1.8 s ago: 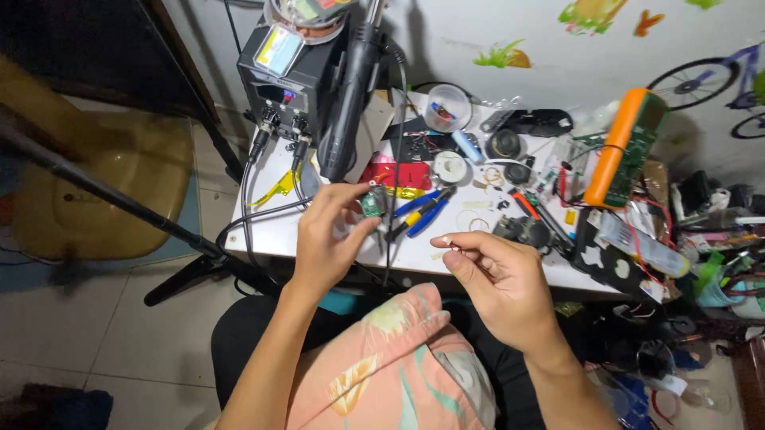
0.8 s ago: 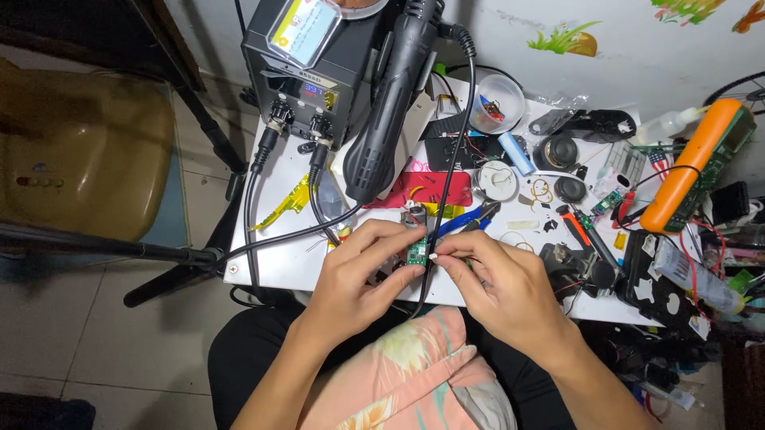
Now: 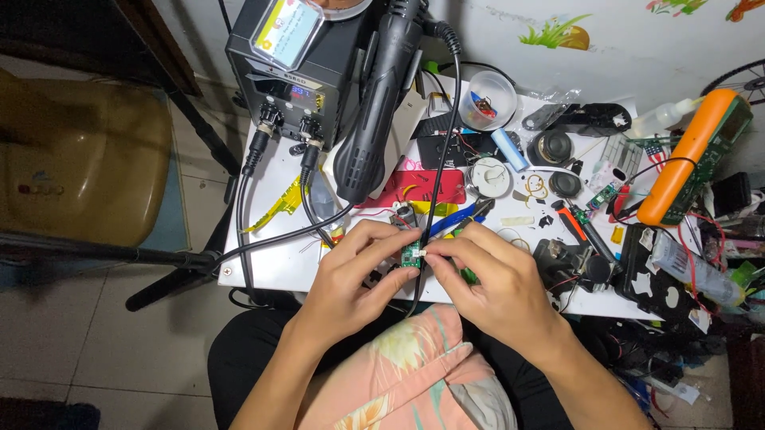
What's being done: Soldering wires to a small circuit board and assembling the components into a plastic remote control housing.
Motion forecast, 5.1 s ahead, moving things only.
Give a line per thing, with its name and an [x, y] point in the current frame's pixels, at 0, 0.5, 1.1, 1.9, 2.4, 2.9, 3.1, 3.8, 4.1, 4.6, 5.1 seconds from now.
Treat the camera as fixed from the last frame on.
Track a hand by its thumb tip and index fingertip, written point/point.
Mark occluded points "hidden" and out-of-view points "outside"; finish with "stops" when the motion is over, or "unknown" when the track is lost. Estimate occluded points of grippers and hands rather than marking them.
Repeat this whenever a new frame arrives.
left hand: [414, 266]/[417, 228] [415, 266]/[409, 230] [413, 269]/[412, 233] [412, 269]/[414, 233] [414, 271]/[414, 238] [414, 268]/[410, 237] [412, 267]/[411, 235] [409, 267]/[408, 233] [413, 270]/[413, 234] [414, 269]/[414, 238] [413, 271]/[419, 244]
right hand: [433, 251]/[425, 252] [438, 252]/[426, 261] [441, 248]/[427, 265] [447, 239]/[440, 272] [439, 241]/[437, 274] [434, 243]/[432, 275] [433, 243]/[435, 273] [431, 243]/[435, 272] [428, 241]/[423, 254] [428, 253]/[421, 253] [427, 257]/[423, 253]

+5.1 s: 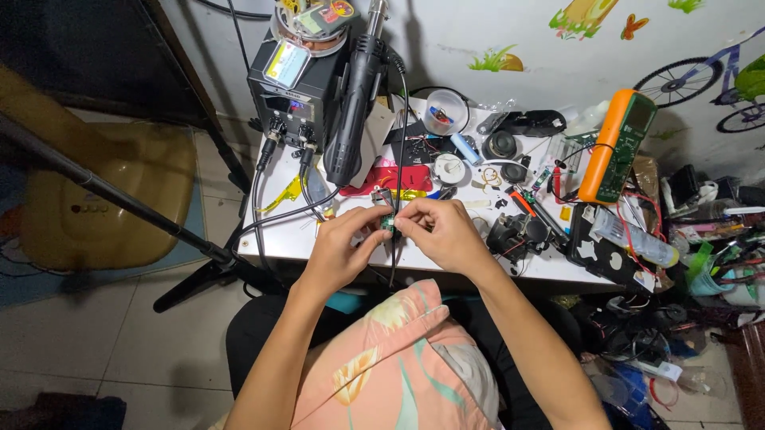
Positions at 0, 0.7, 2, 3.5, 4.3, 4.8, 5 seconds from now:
left hand: [389, 231]/[391, 208] [338, 206]/[347, 191] [386, 255]/[380, 243] [385, 228]/[382, 228] [391, 231]/[378, 213] [394, 234]/[387, 208] [392, 236]/[384, 208]
right hand: [401, 225]/[398, 223] [409, 215]/[401, 212] [406, 212]/[401, 215] [407, 216]/[400, 220] [404, 222]/[401, 222] [401, 223]/[396, 211] [424, 196]/[411, 190]

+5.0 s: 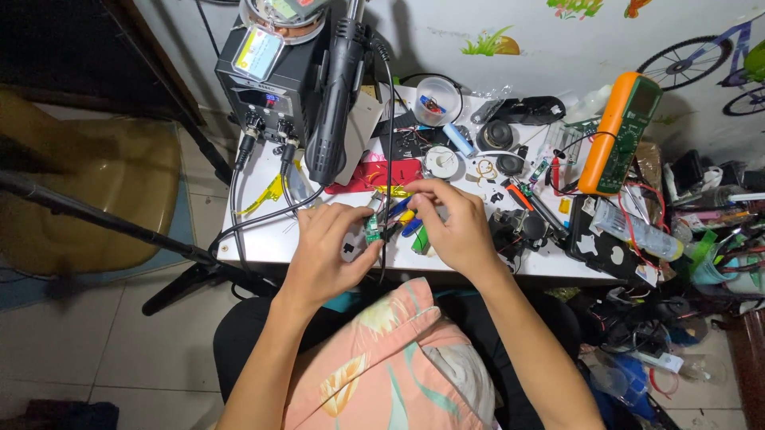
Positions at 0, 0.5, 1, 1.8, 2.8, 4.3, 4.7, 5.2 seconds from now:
left hand: [383, 239]/[374, 210] [380, 237]/[372, 208] [381, 237]/[372, 211] [380, 238]/[372, 216] [360, 237]/[369, 206] [504, 405]/[497, 386] outside outside
right hand: [417, 197]/[403, 190] [384, 226]/[380, 217] [381, 222]/[380, 223] [384, 224]/[381, 226] [459, 268]/[456, 257] outside [717, 144]/[750, 124] [562, 82]/[546, 62]

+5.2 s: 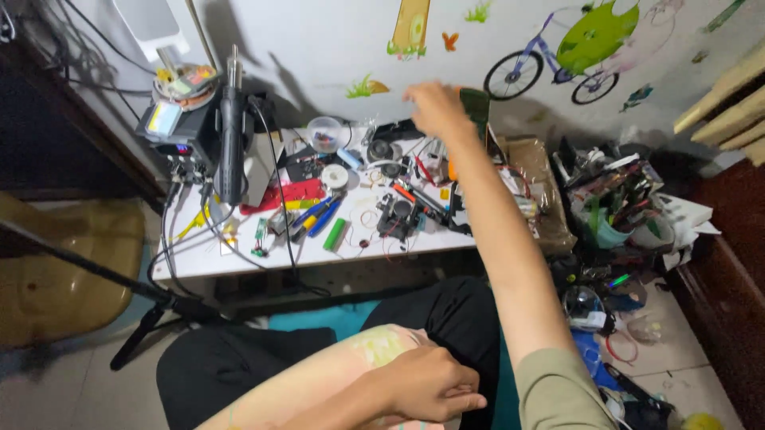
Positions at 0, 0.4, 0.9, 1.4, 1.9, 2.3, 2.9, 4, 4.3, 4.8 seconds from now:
black plastic housing: [398, 129] [397, 120] [403, 101] [373, 198] [377, 303] [381, 324] [326, 358] [307, 348] [295, 346] [282, 335]
white phone back cover: [259, 167] [259, 167] [259, 167] [259, 167] [259, 167] [259, 167] [259, 167] [308, 132] [422, 148] [403, 164]
left hand: [477, 401]/[458, 400] [455, 369]/[438, 369] [444, 350]/[444, 333] [219, 243]/[246, 239] [263, 279]/[270, 263] [363, 345]/[370, 310] [291, 379]/[313, 345] [271, 369]/[289, 337] [266, 368]/[281, 330] [258, 362]/[272, 319]
right hand: [422, 112]/[406, 100] [429, 116]/[411, 103] [444, 95]/[422, 73] [412, 204]/[388, 171] [395, 322]/[385, 282] [394, 348]/[383, 303] [309, 207]/[301, 196] [332, 132]/[341, 139] [427, 144]/[435, 143] [358, 243]/[349, 223]

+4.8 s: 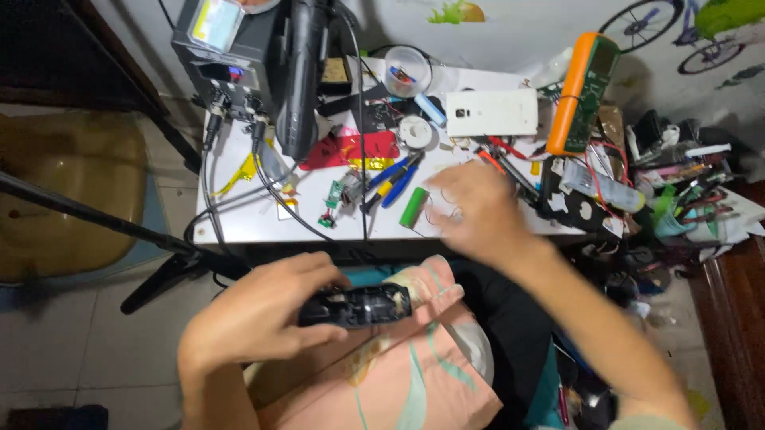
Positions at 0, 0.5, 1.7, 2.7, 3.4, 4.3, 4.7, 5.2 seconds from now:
green circuit board with wired motor: [338, 195] [338, 195] [350, 204] [331, 182] [317, 175] [342, 166] [358, 169] [359, 188]
black plastic housing: [347, 307] [333, 301] [308, 195] [306, 188] [309, 180] [311, 174] stops
left hand: [329, 339]/[341, 290] [331, 321]/[324, 279] [323, 215]/[289, 172] [320, 218]/[299, 183] [330, 211]/[292, 175] [326, 220]/[295, 178] [325, 219]/[299, 184] [323, 222]/[293, 179]
right hand: [433, 210]/[429, 186] [371, 214]/[360, 196] [357, 201]/[350, 196] [344, 181]/[339, 175] [324, 172]/[328, 173] [348, 171]/[349, 159] [363, 173]/[364, 158] [370, 192]/[364, 173]

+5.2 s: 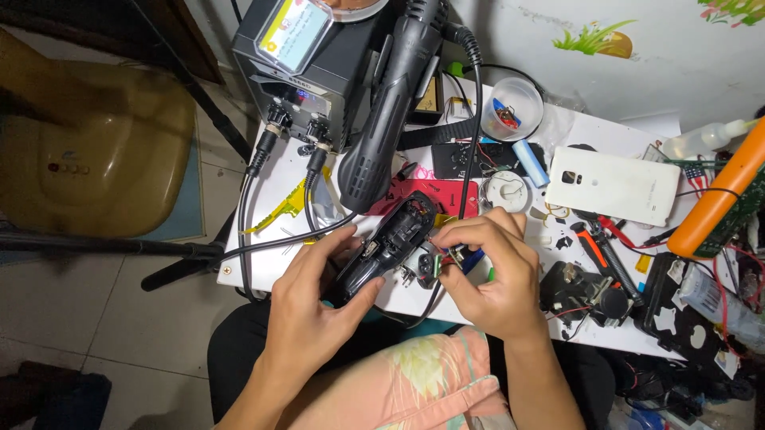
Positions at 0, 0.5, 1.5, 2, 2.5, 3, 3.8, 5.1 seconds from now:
green circuit board with wired motor: [432, 264] [442, 268] [433, 284] [445, 279] [449, 286] [481, 317] outside outside
black plastic housing: [382, 248] [384, 249] [387, 248] [382, 249] [376, 251] [386, 252] [391, 263] [391, 263]
left hand: [376, 287]/[348, 228] [378, 285]/[362, 238] [384, 281]/[377, 242] [373, 297]/[376, 238] [369, 296]/[369, 234] [388, 301]/[381, 242] outside outside
right hand: [444, 268]/[442, 246] [443, 272]/[442, 263] [439, 271]/[424, 269] [448, 286]/[444, 279] [434, 287]/[469, 290] [471, 318]/[516, 335] outside outside

